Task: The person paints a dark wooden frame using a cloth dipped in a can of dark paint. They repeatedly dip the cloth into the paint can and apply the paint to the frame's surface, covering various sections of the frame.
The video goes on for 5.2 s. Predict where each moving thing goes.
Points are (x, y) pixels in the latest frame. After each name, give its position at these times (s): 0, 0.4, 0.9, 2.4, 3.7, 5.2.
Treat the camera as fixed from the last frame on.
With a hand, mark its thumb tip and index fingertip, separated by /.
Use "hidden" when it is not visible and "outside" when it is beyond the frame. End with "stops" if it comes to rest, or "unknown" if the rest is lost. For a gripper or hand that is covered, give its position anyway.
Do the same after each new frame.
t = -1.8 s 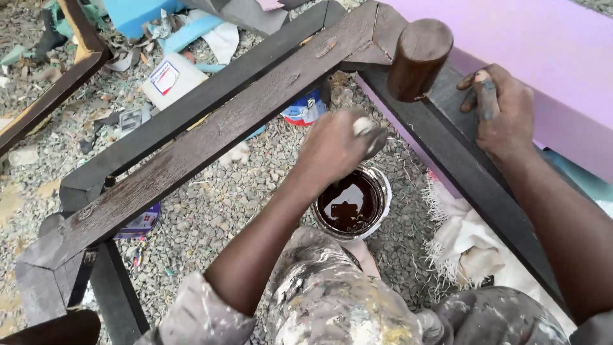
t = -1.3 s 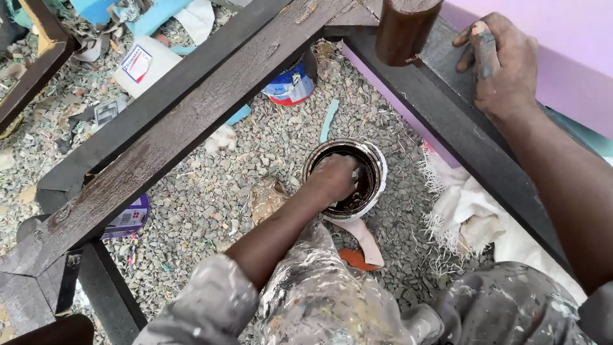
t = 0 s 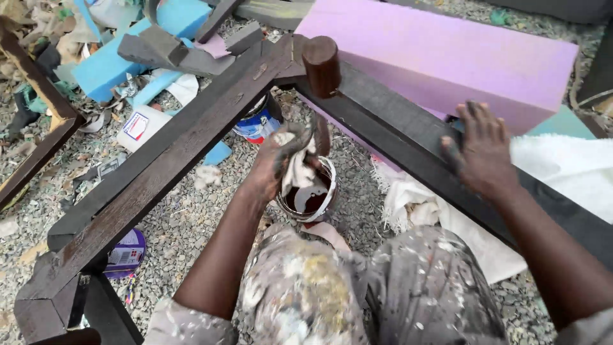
paint-soaked white cloth: (305, 156) (406, 99) (493, 161) (512, 173) (311, 205) (325, 18)
left hand: (304, 136)/(307, 133) (413, 102)/(405, 96) (483, 171)/(494, 162) (510, 187)/(516, 169) (313, 188)/(309, 202) (334, 18)/(328, 24)
right hand: (444, 137)/(459, 106) (493, 146)/(496, 140) (548, 139)/(527, 125) outside/(590, 139) (539, 152)/(530, 150) (536, 113)/(520, 122)

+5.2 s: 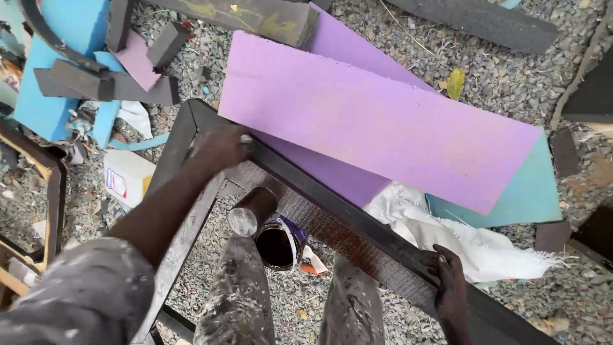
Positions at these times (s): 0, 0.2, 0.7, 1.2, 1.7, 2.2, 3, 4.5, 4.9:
paint-soaked white cloth: (244, 141) (346, 218) (203, 120) (230, 136) (279, 197) (229, 177) (279, 201) (282, 212) (220, 201)
left hand: (254, 146)/(250, 138) (368, 240)/(366, 227) (204, 117)/(199, 118) (256, 139)/(251, 139) (310, 191)/(308, 202) (211, 184)/(232, 181) (291, 220)/(291, 215) (270, 222)/(270, 211) (227, 209)/(228, 206)
right hand: (440, 258)/(434, 247) (445, 248)/(439, 237) (359, 183)/(357, 178) (329, 148)/(328, 158) (337, 145)/(328, 157) (314, 156)/(310, 164) (315, 155)/(309, 162) (275, 155)/(270, 155) (303, 176)/(298, 174)

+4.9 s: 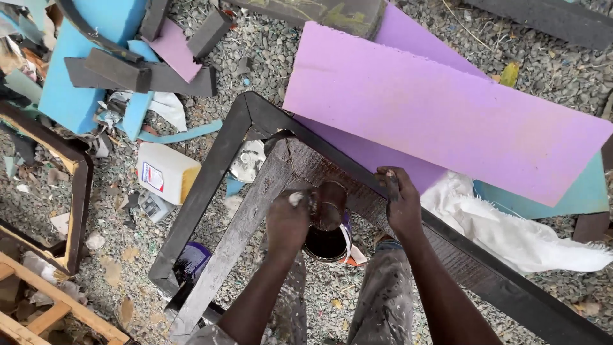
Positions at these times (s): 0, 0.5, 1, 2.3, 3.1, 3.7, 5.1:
paint-soaked white cloth: (300, 199) (294, 182) (247, 198) (282, 282) (322, 263) (430, 344) (500, 296)
left hand: (311, 208)/(306, 204) (293, 185)/(294, 174) (255, 207)/(247, 195) (288, 283)/(284, 271) (329, 255)/(321, 259) (443, 336)/(429, 316) (530, 284)/(521, 279)
right hand: (389, 175)/(379, 172) (350, 158)/(340, 157) (345, 149)/(338, 148) (361, 277)/(356, 271) (386, 275)/(390, 263) (541, 337)/(539, 321) outside/(587, 308)

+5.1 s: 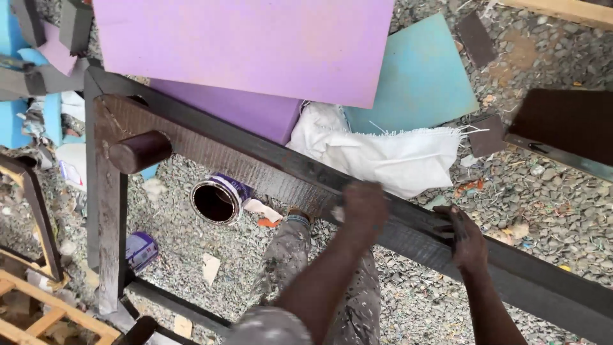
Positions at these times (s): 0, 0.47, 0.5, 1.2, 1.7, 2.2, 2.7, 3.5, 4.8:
paint-soaked white cloth: (340, 212) (220, 143) (222, 145) (237, 168) (347, 228) (417, 255) (306, 200) (335, 204) (215, 257)
left hand: (367, 194)/(364, 192) (230, 149)/(225, 147) (228, 146)/(222, 143) (240, 169)/(237, 163) (350, 251)/(349, 230) (414, 284)/(430, 260) (314, 213)/(307, 192) (371, 208)/(364, 189) (217, 252)/(222, 250)
right hand: (453, 208)/(437, 211) (460, 210)/(441, 213) (460, 211)/(441, 213) (460, 211)/(439, 213) (464, 214)/(438, 218) (457, 219)/(432, 223) (453, 217)/(430, 221) (469, 211)/(438, 215) (218, 209)/(234, 196)

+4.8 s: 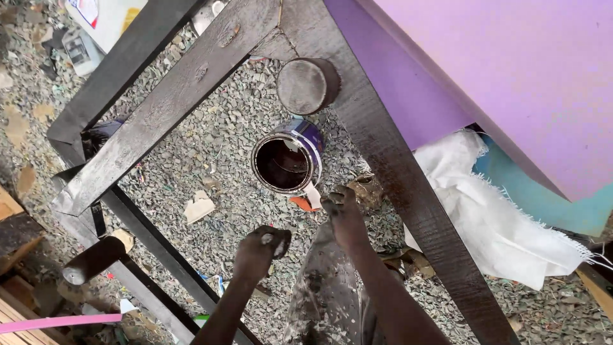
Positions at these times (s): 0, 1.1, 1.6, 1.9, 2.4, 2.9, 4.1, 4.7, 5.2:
paint-soaked white cloth: (276, 242) outside outside outside (369, 275) outside (492, 321) (472, 314) (509, 332)
open purple can of dark paint with white handle: (288, 158) (331, 273) (371, 302) (377, 294) (373, 291) stops
left hand: (285, 240)/(285, 237) outside/(287, 344) outside outside (373, 281)/(367, 281) outside (478, 328)/(499, 318) (459, 323)/(477, 309) (532, 336)/outside
right hand: (322, 199)/(337, 187) (325, 332)/(335, 308) (372, 339)/(377, 327) (399, 335)/(400, 328) outside outside outside outside outside

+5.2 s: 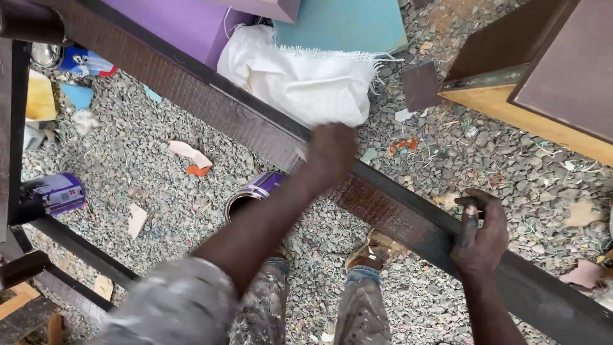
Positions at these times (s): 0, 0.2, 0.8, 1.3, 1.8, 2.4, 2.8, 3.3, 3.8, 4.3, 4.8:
paint-soaked white cloth: (305, 151) (239, 100) (173, 86) (414, 232) (216, 115) (239, 229) (256, 207) (272, 263) (420, 272) (398, 174) (601, 287)
left hand: (339, 148)/(329, 161) (272, 104)/(268, 106) (215, 75)/(204, 81) (402, 230)/(416, 210) (222, 125)/(216, 97) (240, 230)/(236, 221) (256, 203)/(257, 216) (269, 245)/(281, 248) (427, 261)/(430, 244) (413, 182)/(400, 167) outside/(590, 294)
right hand: (474, 206)/(469, 195) (469, 208)/(466, 191) (468, 209)/(476, 189) (459, 210)/(465, 191) (462, 205)/(463, 192) (469, 210)/(456, 208) (462, 241)/(458, 211) (472, 217)/(464, 197) (550, 322)/(547, 289) outside outside

